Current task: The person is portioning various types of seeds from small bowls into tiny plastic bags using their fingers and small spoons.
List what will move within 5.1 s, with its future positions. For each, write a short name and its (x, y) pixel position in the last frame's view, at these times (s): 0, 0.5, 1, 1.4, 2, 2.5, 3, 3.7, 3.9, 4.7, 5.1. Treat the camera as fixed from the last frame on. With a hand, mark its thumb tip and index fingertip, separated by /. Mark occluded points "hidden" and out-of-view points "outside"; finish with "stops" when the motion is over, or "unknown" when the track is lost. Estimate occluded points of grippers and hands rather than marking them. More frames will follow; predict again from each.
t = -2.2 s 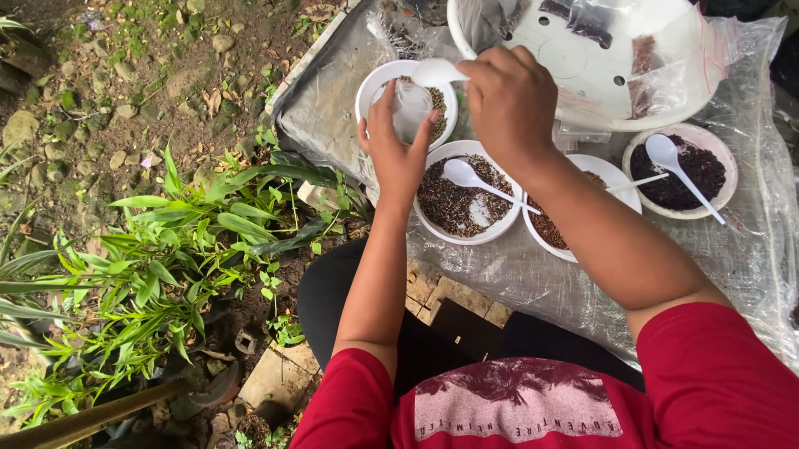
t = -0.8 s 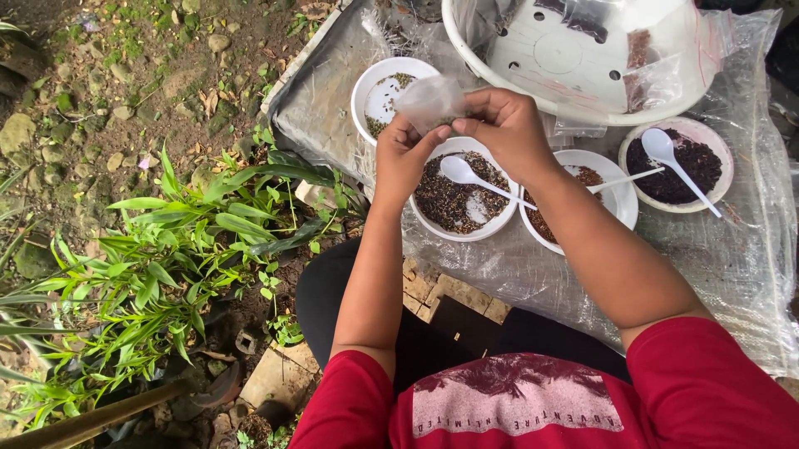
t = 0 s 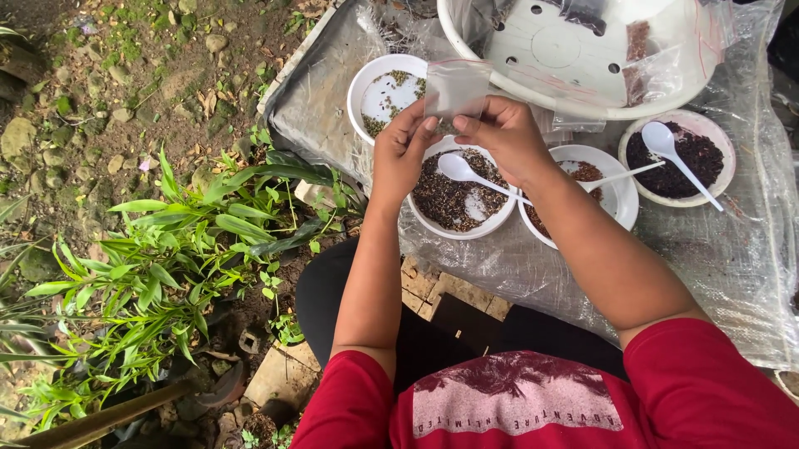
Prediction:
small clear bag of green seeds: (456, 91) (468, 103) (474, 108) (464, 108) (460, 123) (506, 83) (585, 44) (569, 93) (569, 84) (581, 88) (590, 85)
left hand: (435, 120)/(434, 96) (456, 128)/(455, 114) (458, 121)/(464, 123) (457, 121)/(458, 124) (438, 106)/(449, 104) (464, 118)/(465, 92) (535, 118)/(575, 70) (556, 89)/(551, 86) (532, 78)/(536, 81) (555, 94)/(570, 61) (558, 79)/(562, 78)
right hand: (456, 119)/(459, 114) (469, 105)/(469, 105) (495, 95)/(482, 105) (478, 97)/(472, 104) (456, 98)/(456, 119) (521, 66)/(515, 59) (597, 26)/(592, 18) (572, 111)/(573, 75) (601, 71)/(591, 65) (593, 97)/(609, 72) (604, 89)/(613, 89)

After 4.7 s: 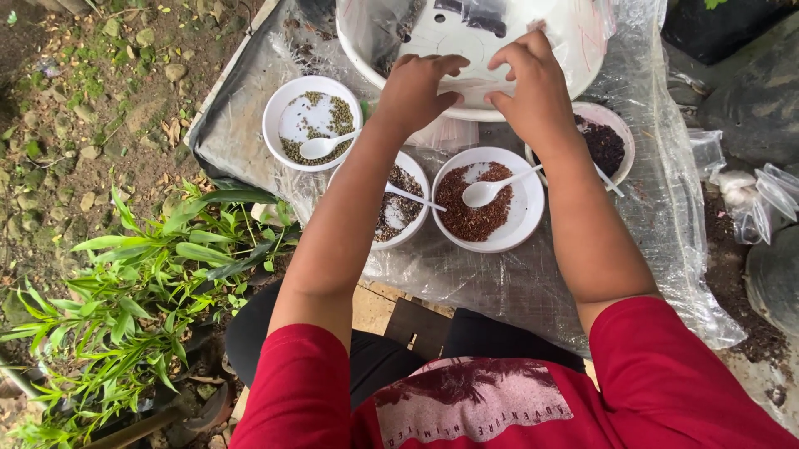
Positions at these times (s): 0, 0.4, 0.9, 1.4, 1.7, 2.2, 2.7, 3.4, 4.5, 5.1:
small clear bag of green seeds: (476, 90) (485, 86) (489, 92) (480, 78) (470, 65) (467, 67) (466, 83) stops
small clear bag for reddish-brown seeds: hidden hidden hidden hidden hidden hidden hidden hidden (411, 121) (394, 131)
left hand: (458, 96)/(466, 64) (458, 82)/(463, 80) (477, 97)/(477, 90) (452, 68)/(459, 72) (444, 55)/(445, 53) (445, 55)/(446, 53) (468, 66)/(460, 54) (451, 123)/(458, 77) (400, 138)/(402, 118) (419, 141)/(350, 90)
right hand: (487, 97)/(493, 73) (496, 89)/(503, 88) (512, 84)/(506, 85) (502, 83)/(503, 83) (503, 72)/(504, 72) (498, 86)/(487, 80) (513, 72)/(499, 56) (470, 101)/(469, 90) (420, 160)/(418, 150) (413, 140)/(405, 118)

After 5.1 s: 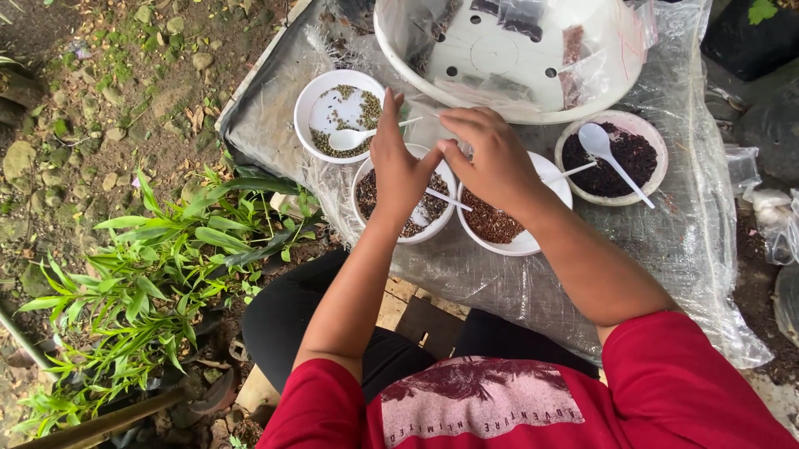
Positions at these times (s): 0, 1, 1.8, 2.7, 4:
small clear bag for reddish-brown seeds: (424, 131) (444, 137) (432, 116) (437, 145) (470, 181)
white plastic spoon: (557, 177) (557, 177) (557, 177) (557, 177) (520, 181)
left hand: (448, 142)/(385, 88) (453, 166)/(444, 115) (394, 130)/(400, 124) (465, 169)/(433, 115) (482, 198)/(464, 149)
right hand: (444, 141)/(437, 119) (437, 147)/(432, 141) (443, 130)/(446, 111) (448, 147)/(442, 135) (520, 174)/(509, 166)

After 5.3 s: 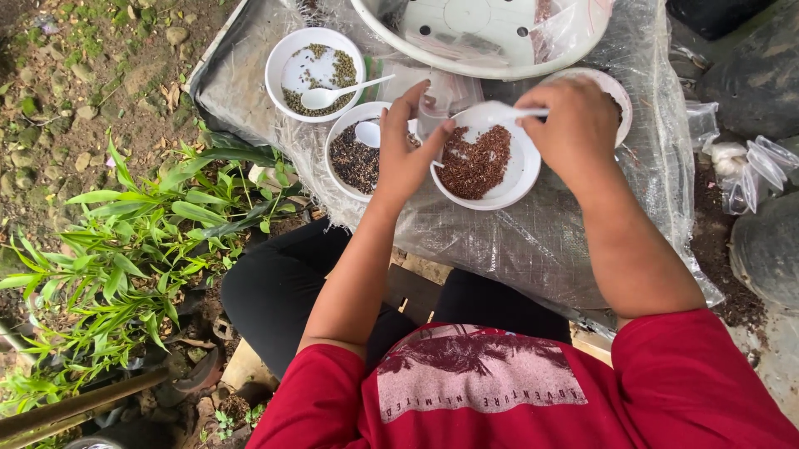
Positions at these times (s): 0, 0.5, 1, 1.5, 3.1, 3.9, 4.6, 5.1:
small clear bag for reddish-brown seeds: (432, 117) (443, 102) (453, 93) (454, 100) (556, 16) (545, 23) stops
white plastic spoon: (512, 114) (479, 139) stops
left hand: (451, 124)/(430, 85) (456, 119)/(414, 63) (443, 128)/(432, 89) (444, 126)/(439, 107) (443, 67)/(443, 51) outside outside outside
right hand: (520, 118)/(514, 110) (446, 133)/(449, 111) (445, 122)/(448, 105) (448, 125)/(452, 115) outside (416, 114)/(376, 81) (400, 155)/(375, 146) (380, 177)/(360, 179)

